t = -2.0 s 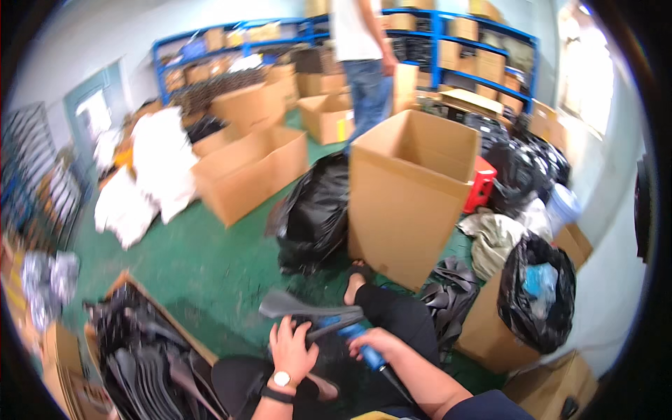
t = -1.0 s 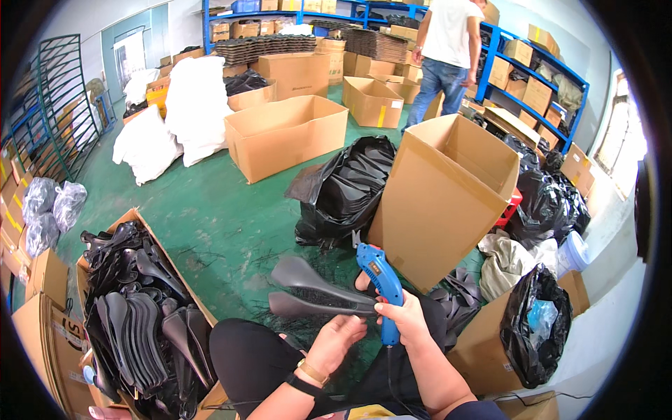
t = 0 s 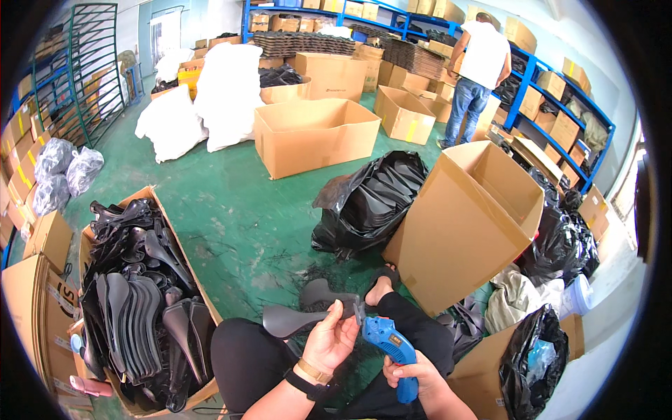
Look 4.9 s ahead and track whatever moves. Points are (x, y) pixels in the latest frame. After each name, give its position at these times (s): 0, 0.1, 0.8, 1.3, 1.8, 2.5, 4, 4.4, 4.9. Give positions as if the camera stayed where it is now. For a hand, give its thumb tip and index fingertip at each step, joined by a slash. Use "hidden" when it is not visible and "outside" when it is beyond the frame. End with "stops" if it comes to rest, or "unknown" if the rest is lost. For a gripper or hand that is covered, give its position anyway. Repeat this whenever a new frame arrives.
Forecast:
blue electric scissors: (396, 346) (395, 346) (399, 347) (393, 361) (393, 343) (414, 287) (389, 343) (402, 318) (441, 312)
black split bicycle saddle cover: (313, 309) (312, 310) (316, 289) (324, 290) (335, 302) (377, 324) (326, 330) (332, 325) (323, 319)
left hand: (335, 304)/(340, 306) (335, 305)/(341, 306) (330, 299)/(333, 283) (337, 310)/(341, 285) (348, 327)/(353, 300) (335, 324)/(327, 313) (322, 303)/(322, 287) (330, 308)/(329, 282) (306, 288)/(324, 291)
right hand: (398, 372)/(388, 364) (398, 371)/(387, 364) (404, 370)/(392, 366) (400, 382)/(388, 377) (397, 367)/(384, 362) (400, 310)/(402, 294) (392, 364)/(382, 357) (401, 341)/(390, 334) (440, 325)/(430, 319)

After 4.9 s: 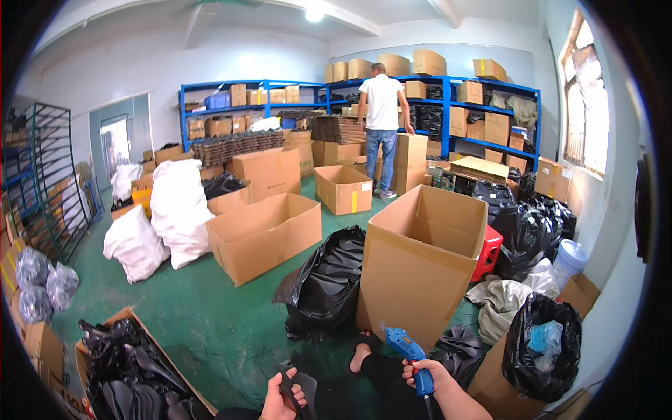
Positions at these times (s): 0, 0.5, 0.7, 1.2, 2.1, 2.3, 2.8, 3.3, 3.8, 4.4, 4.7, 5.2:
blue electric scissors: (413, 355) (406, 344) (395, 342) (353, 349) stops
black split bicycle saddle cover: (302, 394) (282, 387) (279, 379) (282, 377) (297, 373) (301, 370) (293, 377) (289, 377) stops
left hand: (278, 373)/(296, 371) (250, 356)/(274, 355) (250, 357)/(272, 356) (262, 358)/(283, 357) (280, 362)/(290, 361) (284, 360)/(291, 360) (275, 356)/(288, 357) (267, 355)/(280, 357) (259, 355)/(283, 358) (261, 355)/(284, 358) (255, 358)/(282, 356) (263, 359)/(283, 357)
right hand: (416, 366)/(406, 364) (418, 362)/(406, 359) (411, 362)/(396, 358) (375, 372)/(358, 367) stops

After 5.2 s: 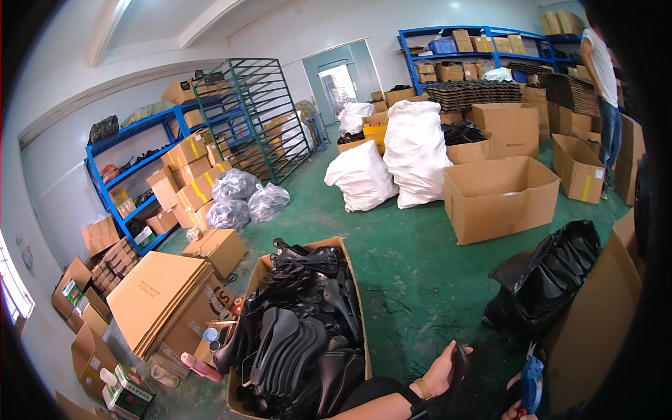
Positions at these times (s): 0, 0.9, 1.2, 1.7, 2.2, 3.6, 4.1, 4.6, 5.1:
blue electric scissors: (531, 383) (532, 383) (536, 383) (527, 406) (532, 403) (482, 419) (516, 376) (520, 382) (534, 377)
black split bicycle saddle cover: (459, 376) (420, 330) (261, 240) (417, 342) (445, 386) (463, 386) (460, 370) (463, 381) (487, 370)
left hand: (455, 342)/(474, 349) (393, 293)/(413, 299) (223, 204)/(245, 206) (379, 286)/(411, 299) (447, 341)/(466, 359) (469, 358)/(473, 374) (483, 379)/(481, 379) (493, 406)/(493, 399) (487, 383)/(491, 375)
right hand: (525, 419)/(519, 401) (524, 418)/(518, 401) (527, 418)/(521, 401) outside/(512, 409) outside/(517, 411) outside (503, 398)/(504, 389) (501, 409)/(513, 392) (513, 406)/(525, 389)

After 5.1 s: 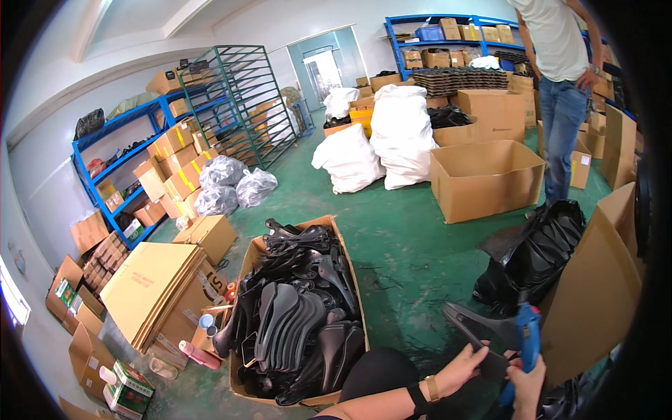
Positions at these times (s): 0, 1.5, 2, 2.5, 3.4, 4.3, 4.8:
blue electric scissors: (529, 341) (473, 399) (477, 406) (488, 389) (525, 373) (575, 344) (473, 369)
black split bicycle saddle cover: (483, 336) (447, 322) (457, 324) (465, 336) (475, 342) hidden hidden
black split bicycle saddle cover: hidden hidden hidden hidden hidden (320, 350) (430, 316)
left hand: (484, 348)/(487, 342) (438, 320)/(460, 323) (454, 324)/(467, 317) (462, 339)/(470, 329) (468, 349)/(464, 323) (329, 373)/(317, 372) (428, 359)/(433, 351)
right hand: (512, 369)/(522, 353) (468, 415)/(459, 412) outside (477, 407)/(471, 401) (512, 396)/(507, 386) (568, 368)/(565, 349) (465, 384)/(460, 376)

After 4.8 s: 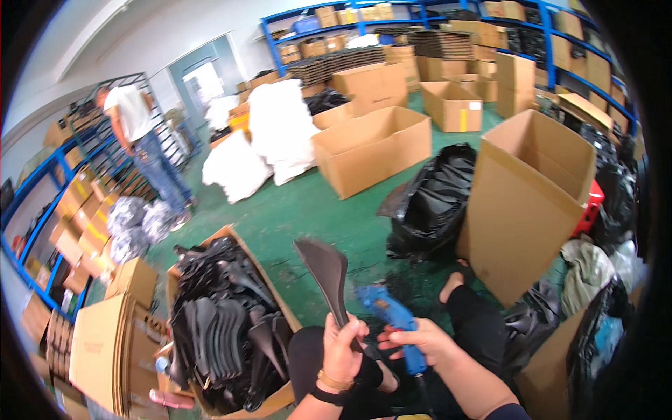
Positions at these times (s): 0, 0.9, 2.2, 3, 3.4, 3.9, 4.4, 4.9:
blue electric scissors: (399, 318) (422, 320) (416, 334) (428, 355) (429, 328) (435, 338) (427, 294) (439, 289)
black split bicycle saddle cover: (331, 283) (373, 311) (366, 309) (378, 355) (378, 355) (379, 352) (396, 315) (382, 318)
left hand: (345, 322)/(349, 313) (387, 319)/(399, 320) (384, 323)/(394, 319) (369, 320)/(391, 327) (374, 321)/(395, 330) (382, 323)/(398, 331) (402, 330)/(394, 311) (411, 311)/(419, 305)
right hand: (397, 334)/(391, 328) (424, 338)/(411, 332) (410, 347)/(404, 339) (430, 375)/(421, 374) (432, 350)/(422, 348) (439, 360)/(428, 357) (421, 319)/(424, 306) (432, 315)/(435, 301)

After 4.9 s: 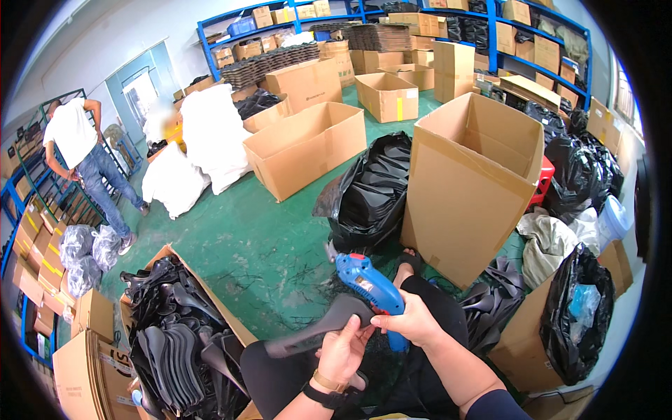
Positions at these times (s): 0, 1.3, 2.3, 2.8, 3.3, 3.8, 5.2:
blue electric scissors: (379, 291) (400, 342) (394, 352) (392, 337) (388, 333) (390, 292) (396, 337)
black split bicycle saddle cover: (323, 328) (301, 310) (302, 300) (327, 306) (338, 323) (349, 335) (311, 317)
left hand: (353, 317)/(361, 309) (330, 320)/(328, 300) (306, 311)/(316, 306) (321, 317)/(338, 320) (332, 333)/(350, 341) (338, 347)/(354, 353) (324, 307)/(341, 306)
right hand: (376, 319)/(378, 303) (407, 363)/(397, 360) (401, 372)/(393, 371) (400, 358)/(390, 357) (392, 355)/(384, 353) (392, 313)/(384, 311) (404, 359)/(392, 356)

